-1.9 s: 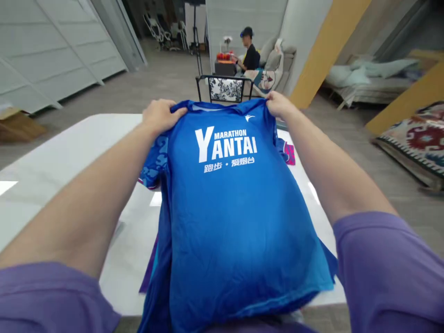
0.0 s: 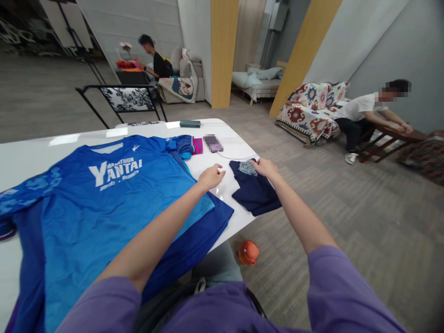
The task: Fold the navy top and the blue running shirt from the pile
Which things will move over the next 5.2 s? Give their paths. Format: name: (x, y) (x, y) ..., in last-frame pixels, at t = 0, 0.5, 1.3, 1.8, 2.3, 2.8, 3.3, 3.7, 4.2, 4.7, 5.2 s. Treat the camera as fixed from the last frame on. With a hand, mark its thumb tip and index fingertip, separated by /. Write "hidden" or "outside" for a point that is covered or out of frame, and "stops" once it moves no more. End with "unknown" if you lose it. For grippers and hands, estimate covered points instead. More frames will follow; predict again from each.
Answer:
blue Yantai marathon shirt: (118, 208) (118, 208) (118, 208) (118, 208) (118, 208) (118, 208) (118, 208) (32, 252) outside outside hidden
navy top with patterned shoulders: (255, 190) (256, 187) (314, 118) (145, 199) (118, 212) (143, 204) (143, 204) (119, 200) (47, 194) outside outside
royal blue shirt: (198, 236) (198, 236) (198, 236) (198, 236) (198, 236) (198, 236) (198, 236) (149, 276) (96, 241) outside outside
magenta and purple shirt: (198, 145) (198, 145) (198, 145) (198, 145) (198, 145) (198, 145) (198, 145) (194, 152) (161, 160) (100, 165) (86, 166)
left hand: (225, 172)/(222, 169) (241, 150)/(243, 167) unknown

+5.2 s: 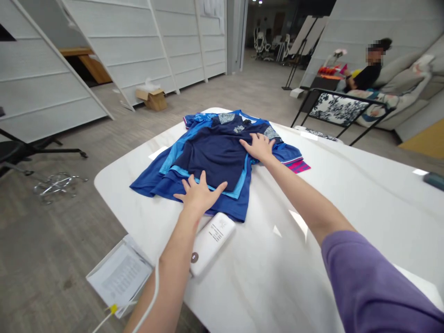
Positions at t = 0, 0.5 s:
royal blue shirt: (166, 183) (181, 204)
magenta and purple shirt: (299, 166) (300, 154)
left hand: (223, 182)/(203, 172) (197, 194)/(182, 175)
right hand: (241, 139)/(251, 135) (257, 150)/(262, 142)

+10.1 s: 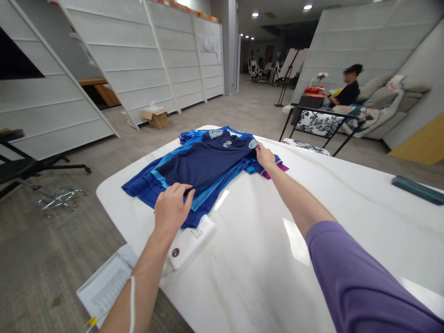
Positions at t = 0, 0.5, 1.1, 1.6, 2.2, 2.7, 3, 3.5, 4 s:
navy top with patterned shoulders: (205, 164) (248, 214) (370, 315) (370, 315) (370, 315) (337, 287) (358, 298) (393, 314) (352, 295)
left hand: (191, 190)/(191, 189) (300, 289)/(299, 288) (410, 290)/(385, 259) (320, 199)/(309, 183) (282, 295)/(266, 287) (289, 323)/(281, 319) outside outside outside
right hand: (257, 149)/(256, 149) (297, 167)/(300, 165) outside (374, 223)/(388, 214) (304, 195)/(306, 193) (283, 182)/(291, 177) (309, 171)/(307, 172) (358, 198)/(358, 187) (385, 202)/(391, 198)

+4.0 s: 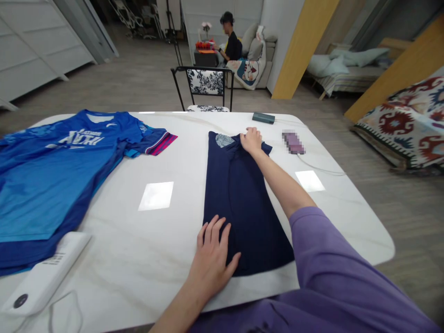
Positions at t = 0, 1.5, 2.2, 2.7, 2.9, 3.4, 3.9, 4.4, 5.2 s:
navy top with patterned shoulders: (241, 203) (224, 199) (222, 202) (228, 201) (228, 200) (227, 198) (225, 200) (225, 200) (231, 270)
left hand: (236, 249)/(234, 225) (243, 259)/(251, 255) (236, 253)/(235, 225) (234, 256)/(233, 225) (233, 257)/(232, 225) (233, 258)/(232, 226) (235, 260)/(232, 228) (212, 310)/(217, 272) outside
right hand: (242, 135)/(247, 130) (232, 131)/(228, 129) (216, 144)/(217, 139) (235, 134)/(236, 133) (233, 136)/(236, 136) (233, 132)/(234, 129) (214, 149)/(216, 137) (248, 306)/(238, 266) outside

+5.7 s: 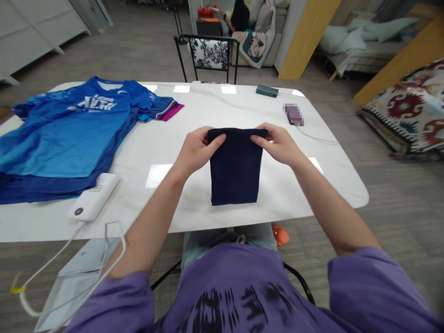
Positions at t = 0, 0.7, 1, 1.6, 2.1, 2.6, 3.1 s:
navy top with patterned shoulders: (236, 166) (236, 166) (233, 160) (252, 162) (328, 168) (332, 175) hidden
left hand: (225, 136)/(220, 138) (239, 166)/(235, 148) (248, 189)/(243, 169) (266, 193)/(265, 194) (357, 204)/(353, 203) (320, 218)/(324, 198) (95, 161)/(97, 159)
right hand: (250, 137)/(250, 134) (240, 141)/(245, 134) (241, 141)/(249, 144) (254, 144)/(258, 140) (333, 154)/(335, 150) (326, 151)/(325, 140) (211, 137)/(213, 136)

